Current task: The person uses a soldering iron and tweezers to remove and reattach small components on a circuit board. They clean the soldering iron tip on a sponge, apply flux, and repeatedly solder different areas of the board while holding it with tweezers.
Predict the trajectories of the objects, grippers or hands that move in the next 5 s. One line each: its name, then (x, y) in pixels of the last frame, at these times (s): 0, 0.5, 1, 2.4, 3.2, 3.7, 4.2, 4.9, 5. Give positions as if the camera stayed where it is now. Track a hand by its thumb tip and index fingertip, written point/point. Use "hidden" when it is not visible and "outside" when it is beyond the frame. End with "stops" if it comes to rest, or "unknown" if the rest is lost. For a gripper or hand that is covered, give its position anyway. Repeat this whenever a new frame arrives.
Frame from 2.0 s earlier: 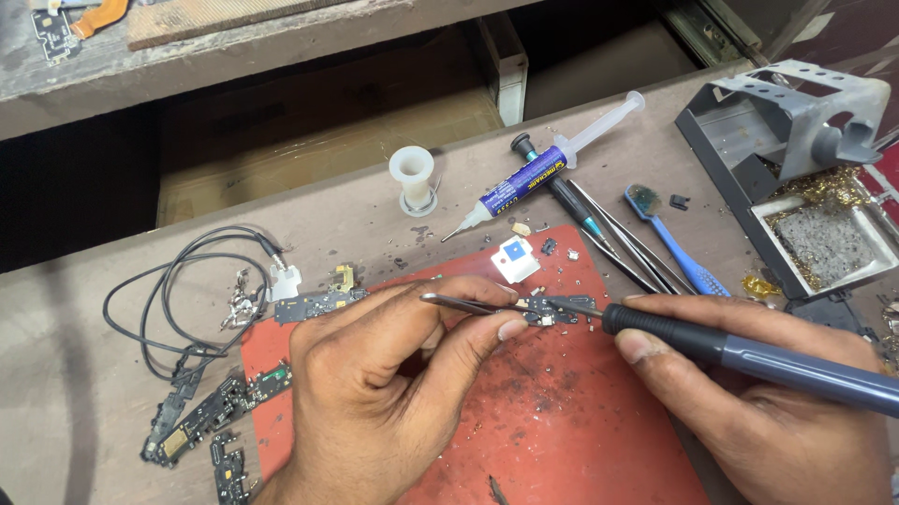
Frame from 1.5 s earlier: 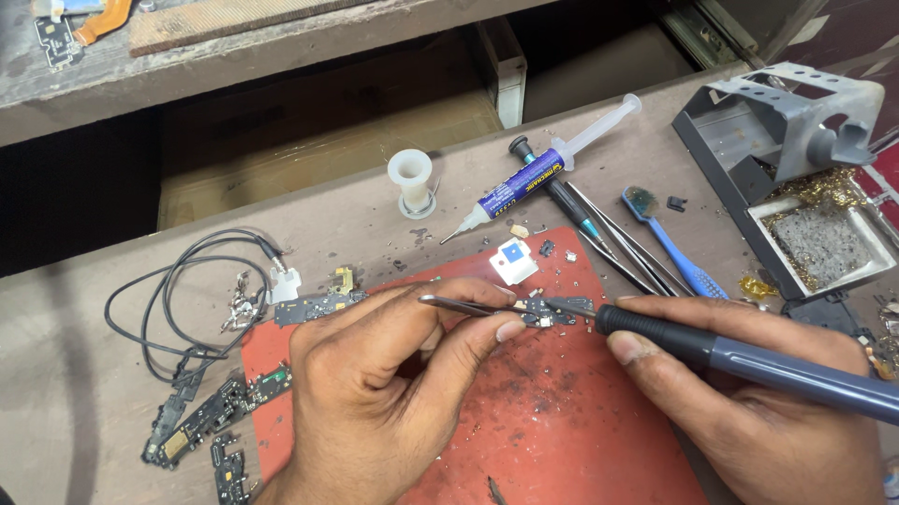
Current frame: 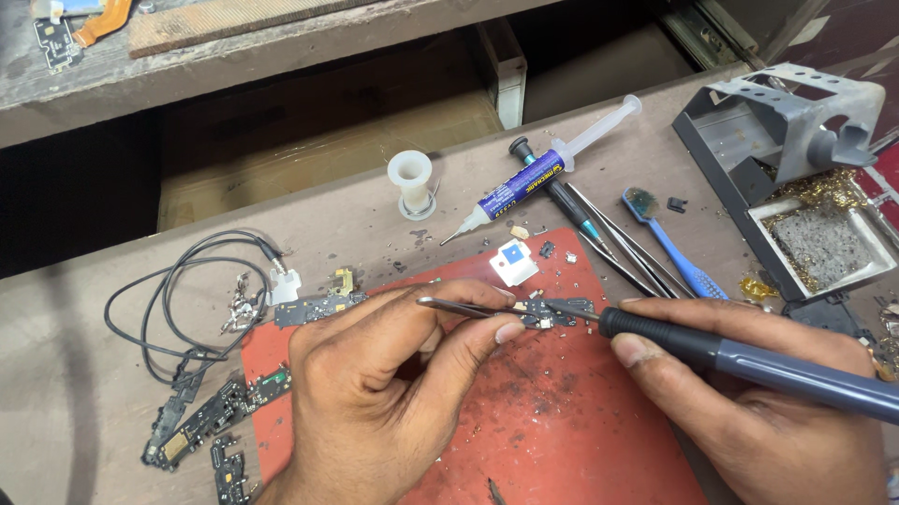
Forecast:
black tweezers: (466, 307) (467, 307) (468, 307) (467, 308) (468, 308) (467, 308) (468, 308) (383, 277) (301, 252)
left hand: (500, 322)/(483, 325) (500, 322)/(485, 322) (501, 324)/(483, 326) (499, 322)/(469, 345) (500, 322)/(457, 356) (501, 321)/(453, 363) (501, 323)/(460, 353) (420, 282)/(402, 284) (358, 253)/(347, 238)

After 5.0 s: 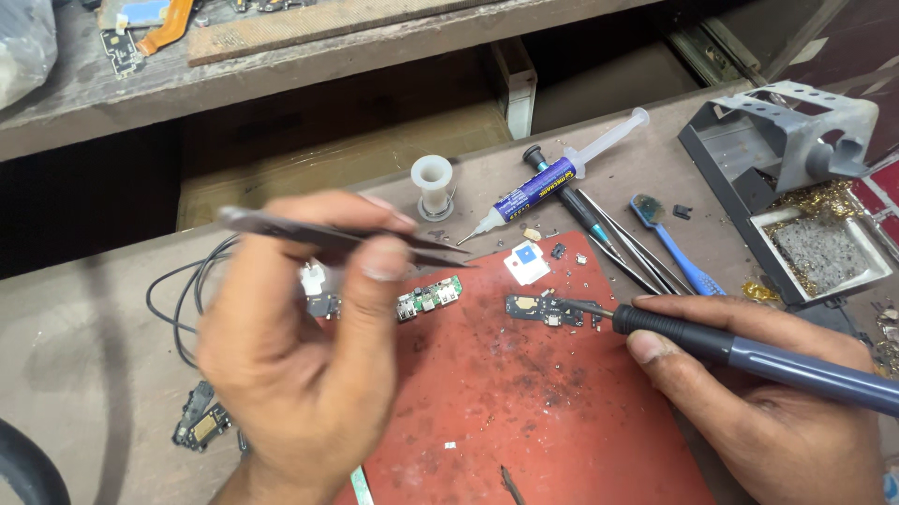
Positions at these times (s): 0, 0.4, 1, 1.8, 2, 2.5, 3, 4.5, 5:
blue-grey soldering iron: (735, 351) (736, 350) (706, 332) (606, 259) (621, 249) (638, 247) (645, 236) (690, 296) (700, 292)
black tweezers: (337, 240) (219, 174) (168, 61) (293, 222) (280, 221) (286, 211) (338, 203) (521, 294) (502, 296)
thin looped black cable: (185, 290) (185, 290) (185, 290) (276, 281) (274, 282) (276, 278) (314, 250) (304, 295) (306, 296)
left hand: (389, 242)/(379, 229) (248, 194)/(277, 176) (175, 88)/(256, 135) (237, 243)/(271, 215) (233, 242)/(262, 222) (235, 244)/(264, 213) (298, 241)/(299, 218) (492, 324)/(502, 299) (498, 317)/(501, 303)
right hand: (644, 344)/(647, 303) (644, 342)/(646, 301) (628, 341)/(625, 296) (552, 277)/(557, 232) (570, 264)/(573, 217) (590, 262)/(594, 216) (585, 244)/(575, 186) (581, 304)/(582, 228) (596, 305)/(600, 231)

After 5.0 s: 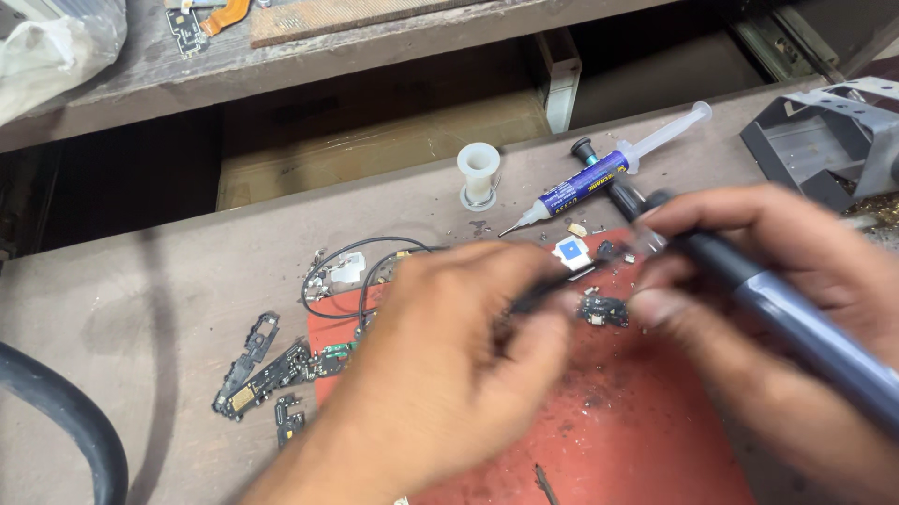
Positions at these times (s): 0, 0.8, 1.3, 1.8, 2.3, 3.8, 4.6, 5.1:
blue-grey soldering iron: (766, 292) (767, 298) (757, 292) (757, 310) (751, 305) (801, 399) (797, 395) (792, 390)
black tweezers: (555, 285) (542, 282) (572, 282) (582, 300) (592, 289) (622, 295) (624, 305) (624, 305)
thin looped black cable: (358, 274) (368, 272) (369, 271) (368, 272) (373, 272) stops
left hand: (551, 305)/(552, 292) (564, 306)/(569, 268) (570, 310)/(579, 269) (587, 321)/(596, 284) (573, 324)/(576, 290) (588, 314)/(579, 301) (584, 325)/(572, 316) (583, 324)/(571, 319)
right hand: (647, 300)/(656, 223) (659, 298)/(651, 228) (648, 291)/(634, 225) (639, 305)/(632, 237) (649, 291)/(645, 218) (708, 376)/(722, 343) (702, 376)/(707, 344) (699, 368)/(704, 339)

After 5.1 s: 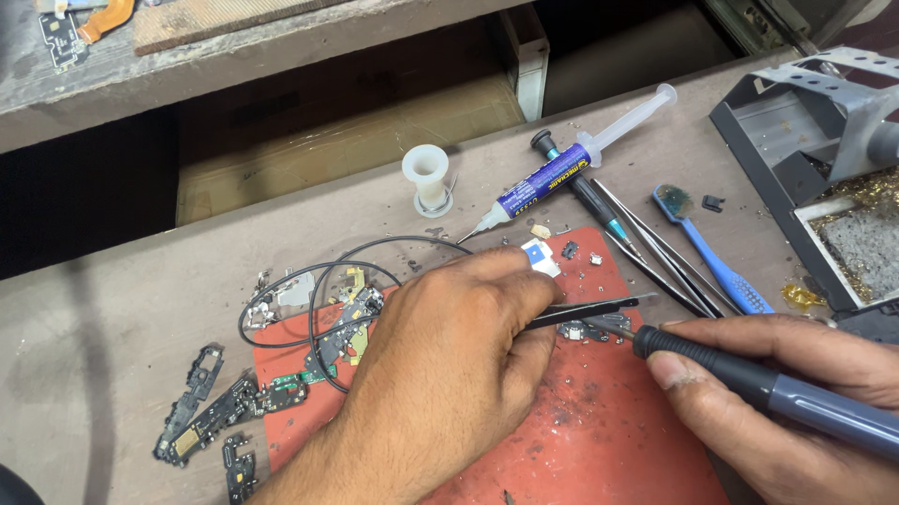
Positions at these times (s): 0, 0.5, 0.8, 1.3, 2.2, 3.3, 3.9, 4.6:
small dark circuit board with charging port: (586, 327) (586, 327) (586, 327) (586, 327) (586, 327) (567, 327) stops
left hand: (540, 335)/(527, 330) (541, 332)/(523, 331) (542, 333)/(522, 334) (543, 332)/(523, 333) (542, 334)/(523, 332) (510, 334)/(545, 293) (511, 327)/(537, 293) (505, 325)/(527, 294)

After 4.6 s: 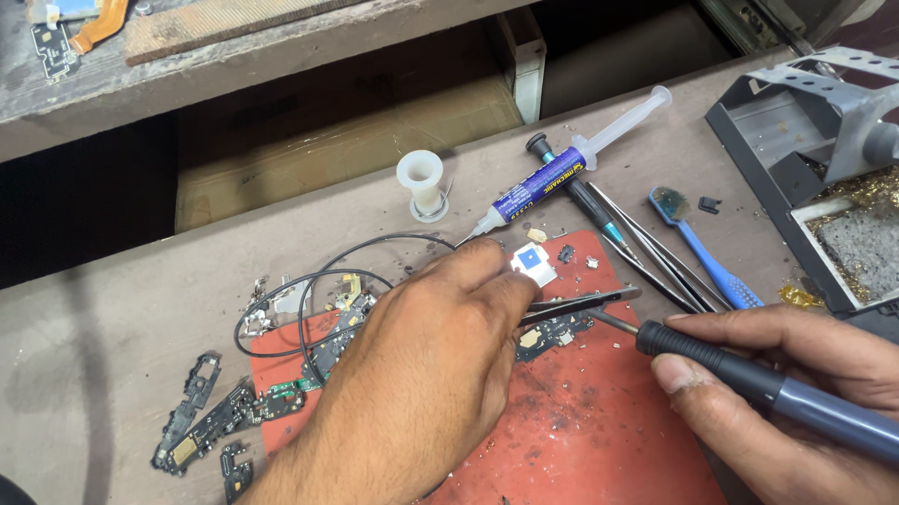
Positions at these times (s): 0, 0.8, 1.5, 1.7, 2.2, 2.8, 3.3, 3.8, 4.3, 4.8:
blue-grey soldering iron: (761, 383) (759, 394) (758, 398) (761, 392) (740, 399) (732, 394) (732, 395) (776, 398) (756, 414) (758, 411)
black tweezers: (570, 307) (584, 313) (589, 324) (585, 322) (574, 337) (573, 315) (578, 322) (579, 329) (582, 331) (590, 328)
small dark circuit board with charging port: (555, 334) (556, 335) (575, 342) (574, 340) (571, 328) (563, 333) (567, 332) (575, 335) stops
left hand: (499, 331)/(521, 299) (516, 328)/(537, 292) (525, 331)/(538, 304) (520, 338)/(536, 307) (517, 365)/(534, 307) (507, 339)/(540, 295) (510, 342)/(538, 303) (507, 341)/(539, 304) (510, 343)/(544, 304) (524, 354)/(548, 307)
right hand: (674, 370)/(676, 333) (666, 376)/(675, 337) (660, 378)/(665, 339) (666, 364)/(674, 329) (654, 346)/(653, 303) (649, 349)/(636, 309) (650, 349)/(645, 305) (701, 360)/(708, 314) (658, 391)/(663, 342) (662, 388)/(669, 339)

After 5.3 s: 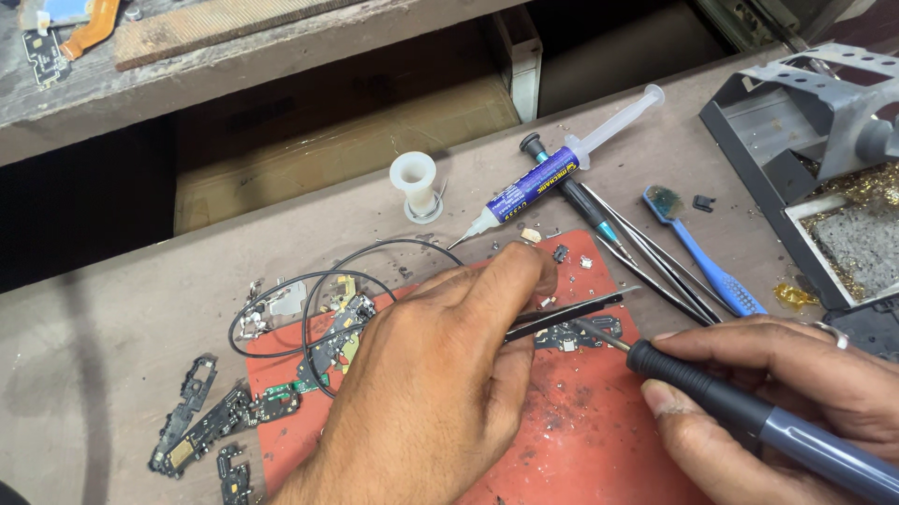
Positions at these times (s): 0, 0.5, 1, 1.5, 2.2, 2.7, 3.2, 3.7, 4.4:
right hand: (658, 392)/(665, 338) (662, 386)/(664, 348) (664, 373)/(664, 338) (658, 371)/(658, 339) (661, 371)/(657, 334) (664, 367)/(666, 335) (664, 369)/(660, 339) stops

